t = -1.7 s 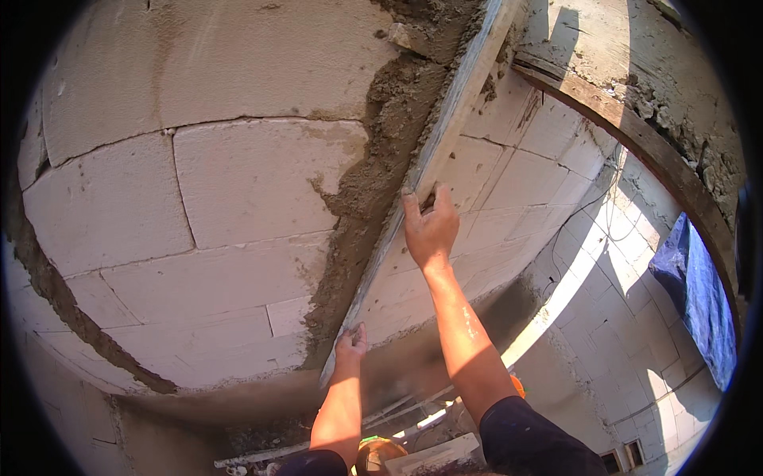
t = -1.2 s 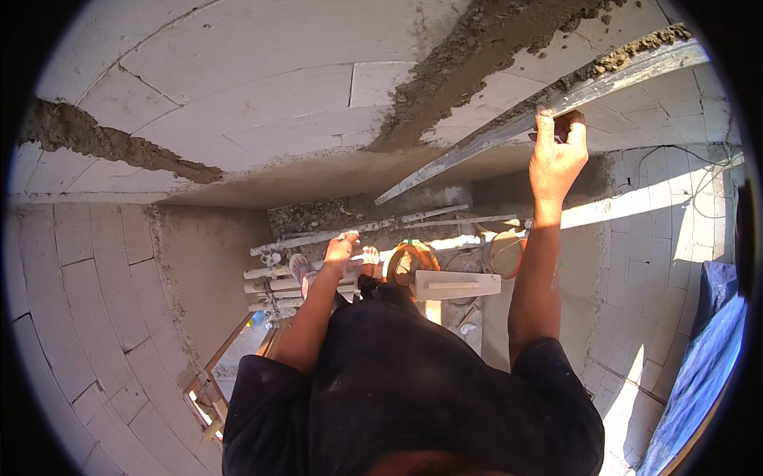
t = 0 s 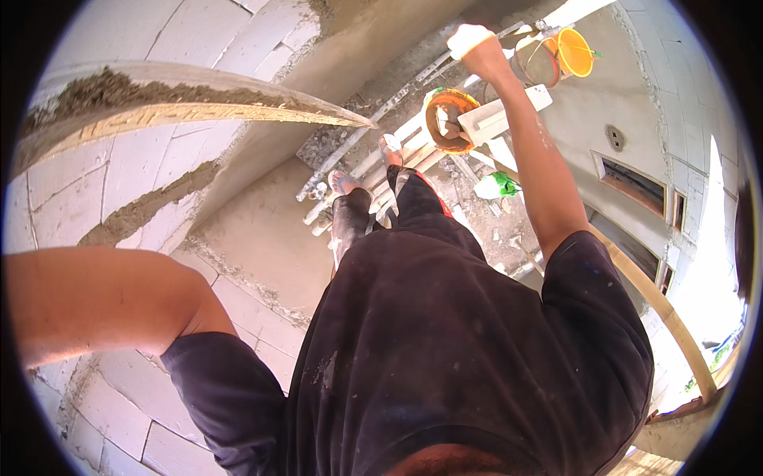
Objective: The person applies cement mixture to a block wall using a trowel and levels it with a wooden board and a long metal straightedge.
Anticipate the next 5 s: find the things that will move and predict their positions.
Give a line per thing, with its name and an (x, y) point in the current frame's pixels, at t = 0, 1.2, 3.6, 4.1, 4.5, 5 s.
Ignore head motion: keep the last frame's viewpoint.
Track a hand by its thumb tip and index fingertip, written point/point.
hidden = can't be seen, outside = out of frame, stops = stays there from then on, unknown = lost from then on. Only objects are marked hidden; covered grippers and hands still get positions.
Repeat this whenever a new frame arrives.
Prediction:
pointed trowel with wooden handle: (448, 123) (448, 123) (369, 104) (385, 107) (367, 89) (360, 50)
wooden plastering float: (503, 114) (541, 93) (488, 104) stops
right hand: (450, 49)/(455, 47) (534, 99)/(538, 102) (379, 117)/(382, 115) (388, 121)/(390, 118) (375, 111)/(376, 105) (393, 98)/(388, 89)

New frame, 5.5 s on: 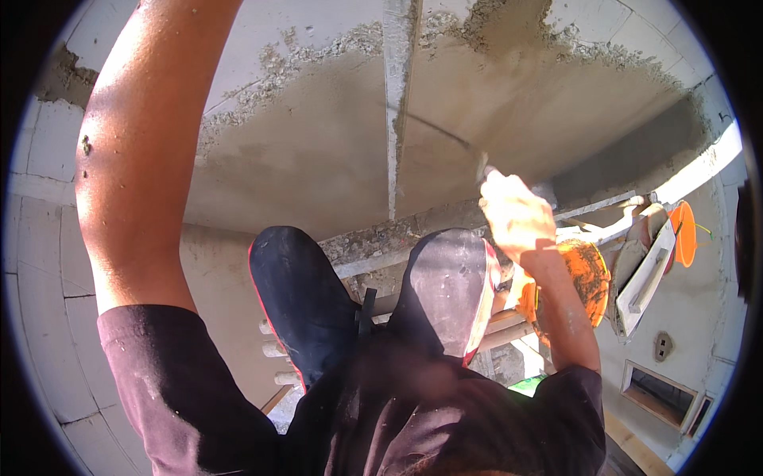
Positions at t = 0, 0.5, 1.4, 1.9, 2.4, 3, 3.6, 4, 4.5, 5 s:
long metal straightedge: (399, 59) (384, 36) (361, 63) (306, 17) outside (365, 99) (376, 105) (385, 105) (376, 75) (333, 62)
pointed trowel with wooden handle: (451, 134) (446, 67) (424, 127) (429, 153) (431, 167) (566, 310) (551, 313) (538, 312) (544, 300) (593, 223)
right hand: (495, 200)/(491, 181) (510, 141)/(509, 110) (471, 178)/(460, 144) (466, 195)/(459, 167) (464, 211)/(464, 197) (581, 325)/(583, 327) (565, 332)/(566, 335) (550, 334)/(549, 336) (555, 339)/(548, 343) (562, 262)/(557, 254)

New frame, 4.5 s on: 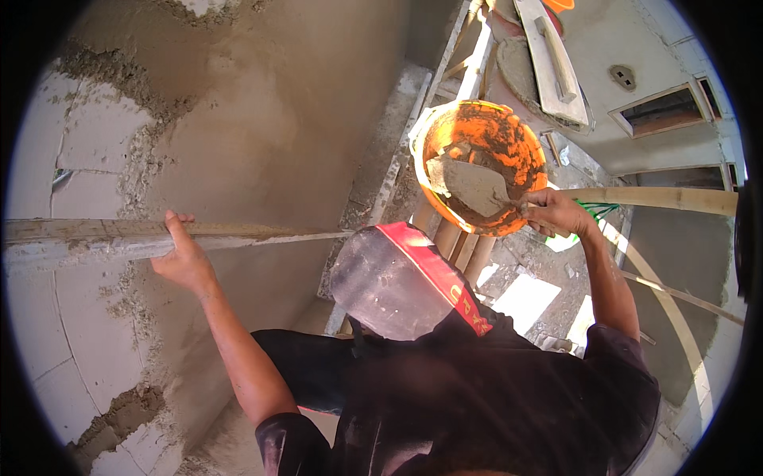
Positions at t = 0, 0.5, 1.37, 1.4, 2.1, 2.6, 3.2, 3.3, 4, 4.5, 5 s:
long metal straightedge: (161, 238) (132, 268) (129, 334) (128, 335) (131, 324) (132, 332) (132, 330) (132, 322) (170, 245) (235, 204) (262, 221)
pointed trowel with wooden handle: (479, 190) (439, 93) (246, 60) (229, 53) (95, 32) (112, 60) hidden hidden (517, 142) (489, 191) (493, 171)
left hand: (170, 211)/(175, 215) (158, 237)/(152, 240) (154, 305)/(154, 308) (155, 302)/(155, 306) (154, 293)/(157, 296) (151, 298)/(155, 299) (155, 294)/(157, 296) (158, 287)/(160, 290) (195, 220)/(193, 219) (267, 176)/(257, 174) (305, 191)/(298, 198)
right hand: (524, 211)/(523, 218) (450, 160)/(439, 156) (252, 130)/(260, 121) (244, 113)/(251, 109) (89, 48)/(70, 83) (91, 84)/(67, 114) unknown

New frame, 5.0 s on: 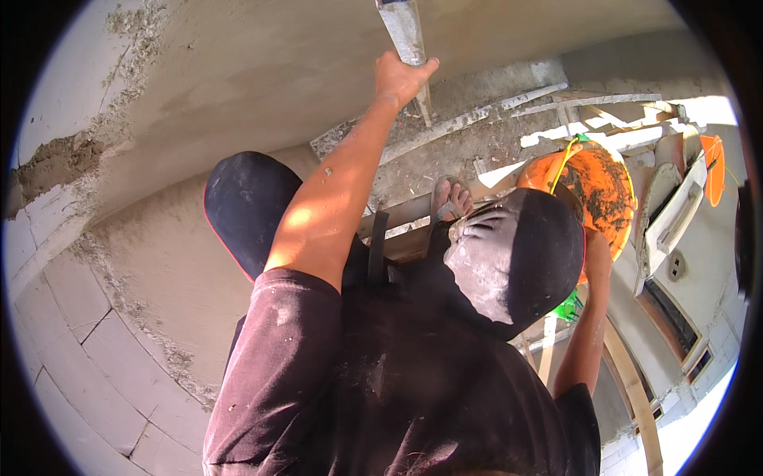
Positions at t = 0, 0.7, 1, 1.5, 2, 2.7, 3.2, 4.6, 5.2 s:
long metal straightedge: (409, 45) (389, 49) (389, 37) (439, 49) (439, 49) (439, 49) hidden hidden hidden
pointed trowel with wooden handle: (572, 214) (569, 226) (565, 219) (579, 204) (565, 156) (499, 99) (516, 59) hidden hidden
orange mortar bucket with green grip: (581, 202) (581, 202) (581, 202) (576, 208) (570, 174) (590, 111) (510, 53) (362, 87) (359, 87)
left hand: (436, 61)/(418, 59) (405, 58)/(391, 61) (405, 42)/(380, 42) (561, 146)/(547, 130) (549, 136)/(562, 119) (525, 40)/(539, 2) (391, 13)/outside (279, 86)/(269, 64) (273, 81)/(266, 59)
right hand: (577, 236)/(580, 233) (569, 261)/(578, 257) (570, 258)/(576, 254) (586, 249)/(589, 248) (586, 182)/(587, 184) (510, 148)/(507, 142) (527, 140)/(510, 148) unknown

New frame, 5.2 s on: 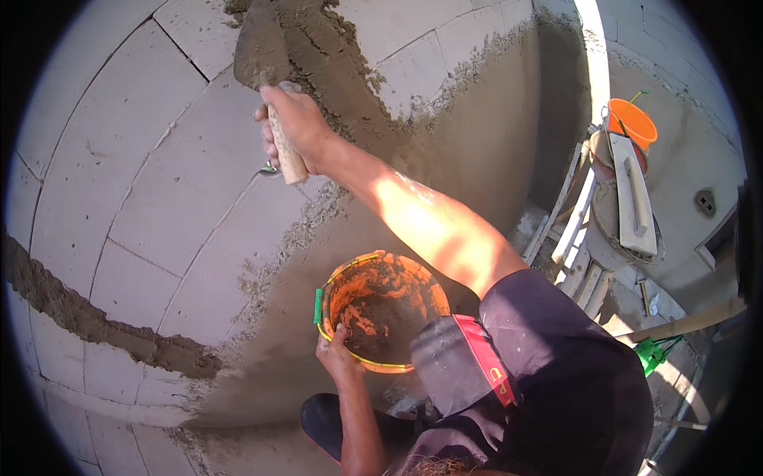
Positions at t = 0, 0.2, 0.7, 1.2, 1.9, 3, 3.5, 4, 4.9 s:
pointed trowel with wooden handle: (263, 57) (384, 268) (426, 282) (416, 334) (409, 286) (371, 140) (321, 62) (386, 282) (455, 301)
orange mortar bucket with green grip: (383, 312) (388, 315) (402, 305) (400, 301) (387, 300) (383, 321) (376, 319) (387, 310) (426, 279)
left hand: (343, 325)/(335, 314) (346, 323)/(339, 311) (371, 309)/(362, 294) (368, 307)/(358, 296) (348, 313)/(342, 302) (339, 340)/(333, 330) (338, 334)/(331, 326) (347, 314)/(340, 303) (416, 267)/(404, 248)
right hand: (266, 93)/(263, 117) (435, 282)/(445, 288) (456, 300)/(465, 293) (456, 336)/(456, 338) (456, 309)/(456, 313) (374, 178)/(372, 191) (302, 78)/(283, 94) (435, 287)/(442, 287) (484, 305)/(485, 302)

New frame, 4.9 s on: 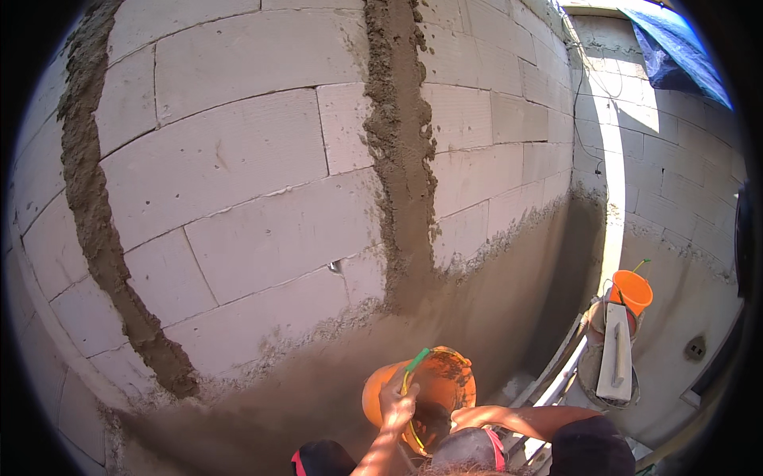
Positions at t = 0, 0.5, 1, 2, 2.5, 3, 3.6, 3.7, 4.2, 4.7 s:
pointed trowel with wooden handle: (434, 425) (409, 413) (413, 426) (494, 144) (473, 218) (410, 176) (379, 53) (385, 77) (389, 72) (292, 83)
orange mortar bucket with green grip: (420, 396) (417, 381) (418, 400) (386, 391) (260, 363) (107, 393) (130, 348) (141, 341) (132, 335) (246, 238)
left hand: (415, 385)/(409, 368) (380, 381)/(378, 374) (393, 389)/(387, 378) (342, 390)/(338, 381) (155, 333)/(168, 325) unknown
right hand: (459, 433)/(461, 432) (457, 432)/(446, 430) (448, 441)/(447, 446) (468, 198)/(478, 195) (448, 248)/(452, 265) (388, 182)/(370, 188) (360, 59)/(338, 63) (367, 82)/(345, 84) (361, 72)/(342, 69) (350, 66)/(358, 101)

